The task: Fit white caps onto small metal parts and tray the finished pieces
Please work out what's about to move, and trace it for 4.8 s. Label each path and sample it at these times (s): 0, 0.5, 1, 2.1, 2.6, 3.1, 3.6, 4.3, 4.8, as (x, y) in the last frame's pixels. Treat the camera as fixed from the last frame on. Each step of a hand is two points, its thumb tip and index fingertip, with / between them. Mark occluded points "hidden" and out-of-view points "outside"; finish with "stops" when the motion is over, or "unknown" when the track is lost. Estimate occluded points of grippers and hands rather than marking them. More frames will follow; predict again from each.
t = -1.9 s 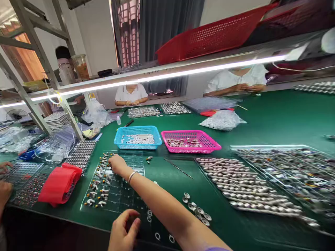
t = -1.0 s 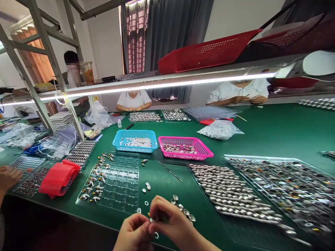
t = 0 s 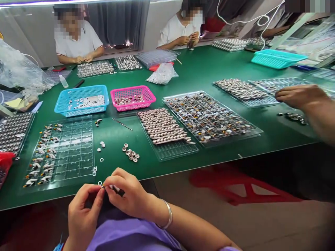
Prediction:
metallic earbud body with yellow tab: (111, 188) (113, 188) (109, 185) (113, 205) (120, 210) (122, 211) (133, 174) (125, 173) (120, 184)
small white round cap: (99, 149) (99, 149) (99, 149) (99, 149) (99, 149) (99, 149) (99, 149) (104, 155) (109, 174)
thin white ring: hidden hidden hidden (112, 206) (115, 212) (117, 210) (103, 180) stops
left hand: (104, 192)/(104, 192) (104, 192)/(104, 193) (104, 192)/(106, 188) (112, 205)/(108, 207) (115, 213)/(111, 214) (106, 212)/(113, 214) (99, 182)/(104, 182) (105, 156)/(105, 157) (113, 181)/(110, 172)
right hand: (109, 189)/(104, 189) (110, 191)/(108, 191) (108, 186)/(111, 186) (116, 203)/(115, 210) (116, 213)/(122, 217) (119, 210)/(124, 219) (132, 175)/(132, 178) (123, 175)/(125, 176) (119, 188)/(119, 189)

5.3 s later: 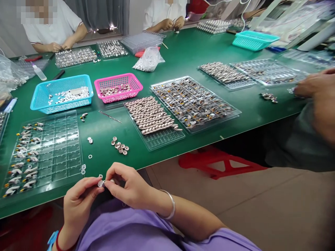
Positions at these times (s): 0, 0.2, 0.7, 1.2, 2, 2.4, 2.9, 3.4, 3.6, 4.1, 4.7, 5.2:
metallic earbud body with yellow tab: (107, 183) (108, 182) (108, 184) (108, 188) (105, 189) (134, 163) (133, 159) (125, 177) (122, 185) (124, 179) stops
round metallic cap: hidden hidden hidden hidden hidden hidden (112, 151) (114, 165) (111, 171) (112, 180) (113, 180) (113, 182)
left hand: (101, 187)/(101, 181) (103, 190)/(102, 184) (101, 191)/(102, 185) (95, 198)/(92, 191) (100, 193)/(87, 187) (117, 157)/(119, 157) (113, 149)/(112, 149) (111, 167)/(110, 165) (112, 171)/(110, 168) (113, 185)/(112, 177) (113, 188)/(112, 179) (109, 188)/(113, 185)
right hand: (106, 186)/(109, 185) (104, 187)/(107, 186) (104, 188)/(107, 188) (103, 192)/(107, 191) (106, 194)/(106, 194) (130, 163)/(133, 166) (130, 159)/(132, 160) (122, 179)/(122, 181) (122, 187)/(120, 191) (121, 181)/(126, 183) (119, 181)/(122, 184) (118, 183)/(120, 188)

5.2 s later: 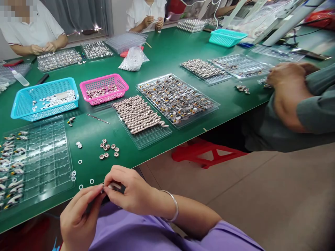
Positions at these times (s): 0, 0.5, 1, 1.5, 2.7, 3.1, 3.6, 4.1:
metallic earbud body with yellow tab: (112, 186) (110, 190) (106, 195) stops
round metallic cap: (103, 188) (103, 190) (103, 193) (102, 194) (107, 195) stops
left hand: (99, 195)/(102, 192) (96, 202)/(105, 198) (102, 196)/(103, 190) (102, 197)/(104, 191) (97, 202)/(104, 198) (97, 205)/(106, 200) (98, 205)/(105, 203) (97, 204)/(103, 202)
right hand: (107, 189)/(109, 193) (103, 200)/(107, 192) (105, 195)/(104, 191) (107, 195)/(102, 194) (109, 200)/(105, 191) (109, 202)/(105, 193) (108, 203)/(106, 196) (108, 200)/(105, 192)

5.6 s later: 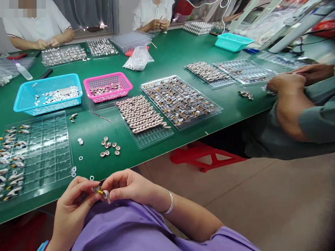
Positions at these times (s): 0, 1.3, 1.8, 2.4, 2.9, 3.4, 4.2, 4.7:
round metallic cap: (97, 189) (106, 188) (106, 191) (107, 191) (107, 192) (104, 194) (103, 194) (104, 197)
left hand: (98, 193)/(99, 186) (99, 194)/(97, 201) (103, 192)/(98, 197) (104, 193)/(102, 190) (101, 197)/(103, 192) (100, 195)/(103, 192) (104, 196)/(107, 216) (104, 199)/(103, 221)
right hand: (110, 199)/(103, 192) (105, 200)/(105, 189) (105, 208)/(105, 193) (106, 207)/(104, 196) (107, 203)/(104, 191) (107, 198)/(103, 194) (107, 198)/(104, 197) (109, 198)/(105, 199)

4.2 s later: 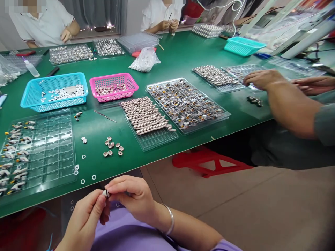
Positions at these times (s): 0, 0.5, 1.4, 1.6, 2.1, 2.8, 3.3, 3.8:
metallic earbud body with yellow tab: (106, 195) (107, 197) (107, 202) (108, 203) (108, 204) (108, 206) (115, 217) (113, 214)
round metallic cap: (106, 193) (106, 196) (106, 200) (108, 202) (108, 203) (108, 205) (116, 212) (114, 208)
left hand: (106, 195)/(108, 216) (106, 198)/(104, 220) (106, 204)/(109, 222) (107, 206)/(110, 222) (108, 206)/(110, 225) (108, 209)/(112, 227) (119, 207)/(114, 233) (116, 203)/(116, 228)
right hand: (109, 197)/(106, 196) (112, 198)/(107, 198) (113, 201)/(107, 205) (114, 203)/(109, 207) (114, 204)/(108, 208) (115, 204)/(110, 214) (117, 233)/(118, 210) (117, 230)/(115, 206)

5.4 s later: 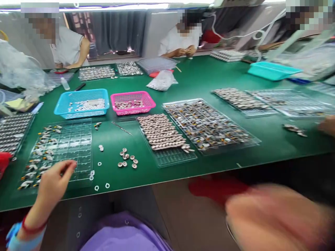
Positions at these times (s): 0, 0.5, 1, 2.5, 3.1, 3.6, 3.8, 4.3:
metallic earbud body with yellow tab: hidden hidden (90, 146) (116, 189) (116, 198) (120, 213) (120, 214) (137, 186)

